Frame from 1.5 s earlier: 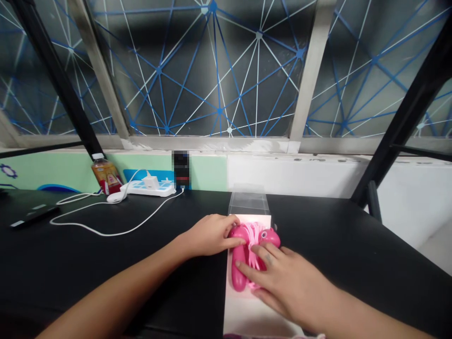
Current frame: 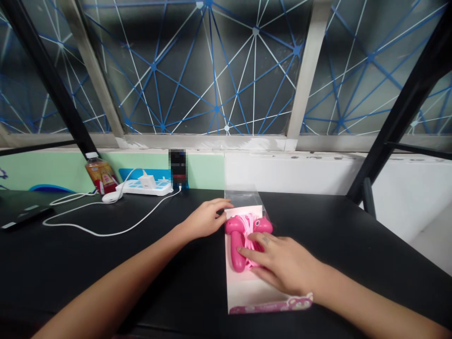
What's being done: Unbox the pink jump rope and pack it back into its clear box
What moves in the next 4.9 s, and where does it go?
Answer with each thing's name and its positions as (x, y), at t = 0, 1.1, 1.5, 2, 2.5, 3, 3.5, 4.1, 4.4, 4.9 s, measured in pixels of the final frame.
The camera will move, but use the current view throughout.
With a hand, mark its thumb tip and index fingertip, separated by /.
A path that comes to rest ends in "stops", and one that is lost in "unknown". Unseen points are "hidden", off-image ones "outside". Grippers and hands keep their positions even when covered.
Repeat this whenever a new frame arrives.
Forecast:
pink jump rope: (248, 239) (250, 214) (244, 213) (246, 205) stops
pink and white cardboard insert: (253, 277) (250, 243) (244, 235) (247, 224) stops
clear plastic box: (244, 202) (250, 211) (245, 215) stops
left hand: (225, 214)/(235, 209) (232, 223)/(244, 216) (227, 221)/(237, 219) (233, 230)/(240, 218) (227, 227)/(234, 221) (230, 228)/(234, 222) (229, 228)/(233, 222) (230, 228)/(233, 223) (234, 232)/(235, 227) (234, 228)/(235, 224)
right hand: (255, 268)/(238, 252) (252, 293)/(242, 270) (265, 256)/(249, 241) (268, 231)/(263, 213) (272, 234)/(263, 222) (267, 232)/(265, 221) (266, 233)/(259, 232) (261, 246)/(260, 236) (265, 232)/(259, 230) (265, 230)/(256, 228)

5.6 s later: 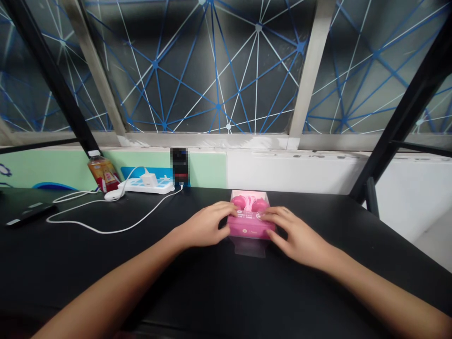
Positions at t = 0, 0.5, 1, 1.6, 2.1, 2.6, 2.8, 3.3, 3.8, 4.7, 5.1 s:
pink jump rope: (249, 205) (249, 205) (249, 214) (254, 251) (254, 253) (252, 248) (251, 249) (253, 246) (253, 238) (253, 226) (257, 228)
pink and white cardboard insert: (250, 226) (251, 227) (248, 238) (249, 289) (254, 292) (254, 292) (254, 292) (254, 292) (255, 280) (256, 263) (256, 263)
clear plastic box: (250, 216) (251, 217) (250, 214) (251, 201) (250, 200) (250, 200) (250, 200) (250, 200) (251, 200) (251, 205) (253, 205)
left hand: (229, 226)/(241, 219) (236, 224)/(243, 220) (236, 223)/(243, 219) (237, 209)/(241, 206) (238, 234)/(238, 224) (237, 236)/(235, 227) (236, 238)/(233, 229) (241, 228)/(239, 218) (238, 210)/(240, 202) (233, 219)/(245, 215) (233, 218)/(244, 209)
right hand: (272, 230)/(259, 220) (274, 225)/(264, 222) (268, 262)/(252, 251) outside (270, 245)/(268, 230) (269, 236)/(267, 230) (269, 240)/(266, 231) (260, 289)/(242, 267) unknown

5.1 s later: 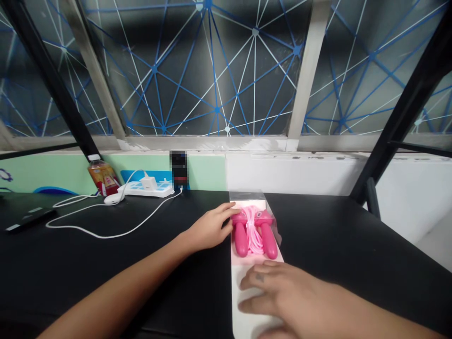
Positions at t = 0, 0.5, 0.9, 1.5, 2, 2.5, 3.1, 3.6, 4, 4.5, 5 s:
pink jump rope: (253, 233) (249, 213) (248, 213) (249, 206) stops
pink and white cardboard insert: (253, 268) (248, 238) (249, 236) (248, 227) (249, 227) (251, 226) (250, 223) (250, 225) stops
left hand: (231, 222)/(242, 212) (231, 222)/(243, 217) (235, 224)/(241, 216) (232, 230)/(239, 220) (229, 232)/(237, 217) (229, 234)/(239, 215) (231, 235)/(238, 213) (234, 243)/(238, 215) (234, 233)/(239, 219) stops
right hand: outside/(240, 313) (262, 281)/(245, 255) (270, 239)/(263, 216) (274, 230)/(265, 222) (275, 240)/(264, 222) (276, 235)/(268, 222) (273, 235)/(268, 224) (274, 238)/(266, 224) (270, 234)/(265, 225) (268, 247)/(259, 235) (269, 252)/(261, 235)

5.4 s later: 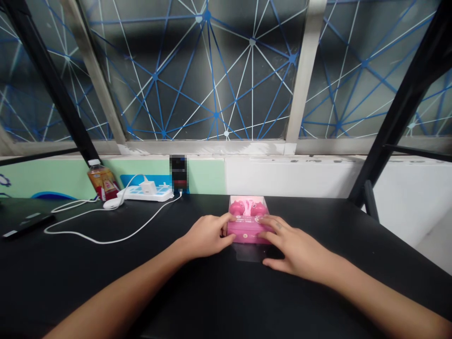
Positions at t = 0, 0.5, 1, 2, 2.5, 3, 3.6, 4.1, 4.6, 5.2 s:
pink jump rope: (248, 209) (248, 209) (248, 209) (248, 209) (248, 209) (247, 221) (250, 243) (249, 251) stops
pink and white cardboard insert: (249, 231) (249, 231) (249, 231) (249, 231) (249, 233) (246, 248) (245, 284) (251, 290) stops
clear plastic box: (249, 220) (249, 221) (249, 221) (249, 221) (249, 221) (249, 220) (246, 205) stops
left hand: (233, 235)/(236, 223) (238, 237)/(238, 225) (236, 236)/(238, 226) (229, 235)/(243, 221) (230, 235)/(242, 224) (234, 233)/(239, 227) (234, 213)/(234, 208) (233, 228)/(232, 221) (234, 237)/(230, 233) (234, 238)/(231, 233)
right hand: (268, 260)/(260, 239) (268, 235)/(262, 230) (270, 236)/(259, 232) (273, 237)/(258, 229) (270, 233)/(260, 231) (266, 273)/(251, 266) outside (268, 247)/(262, 245) (264, 243)/(262, 233) (265, 239)/(262, 231)

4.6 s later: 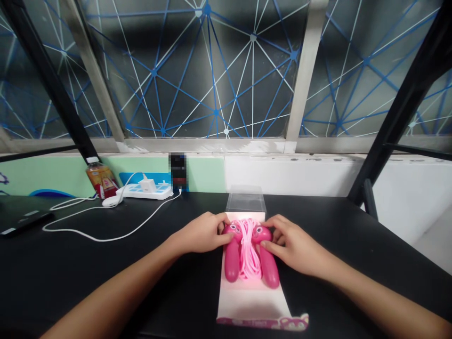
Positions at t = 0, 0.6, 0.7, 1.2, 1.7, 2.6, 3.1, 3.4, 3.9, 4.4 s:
pink jump rope: (249, 250) (249, 249) (248, 249) (248, 250) (246, 248) (248, 235) (247, 242) (244, 246) (244, 233) (244, 230)
pink and white cardboard insert: (251, 287) (251, 287) (251, 287) (251, 287) (251, 287) (248, 269) (248, 281) (245, 288) (247, 266) (246, 265)
left hand: (233, 235)/(229, 232) (233, 237)/(230, 231) (234, 237)/(231, 231) (233, 240)/(232, 230) (234, 237)/(231, 229) (226, 215)/(230, 211) (218, 220)/(231, 202) (225, 215)/(229, 209) (225, 221)/(233, 219) (223, 221)/(231, 218)
right hand: (264, 242)/(262, 231) (264, 238)/(261, 229) (264, 237)/(260, 229) (265, 239)/(260, 229) (255, 271)/(251, 252) (260, 267)/(238, 258) (263, 281)/(237, 268) (260, 287)/(235, 274) (255, 264)/(240, 251) outside/(240, 307)

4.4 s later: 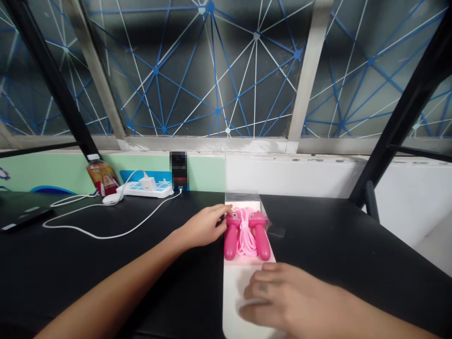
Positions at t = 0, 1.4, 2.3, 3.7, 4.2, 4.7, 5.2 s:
pink jump rope: (246, 233) (247, 209) stops
pink and white cardboard insert: (247, 268) (249, 228) stops
clear plastic box: (244, 209) (249, 219) (250, 220) stops
left hand: (224, 222)/(233, 219) (234, 235)/(241, 222) (232, 233)/(235, 227) (237, 234)/(233, 234) (236, 234)/(237, 231) (234, 232)/(237, 230) (227, 234)/(238, 230)
right hand: outside/(241, 312) (268, 234)/(264, 217) (273, 237)/(269, 228) (269, 236)/(261, 234) (270, 236)/(261, 234) (273, 241)/(266, 243) (276, 240)/(264, 240)

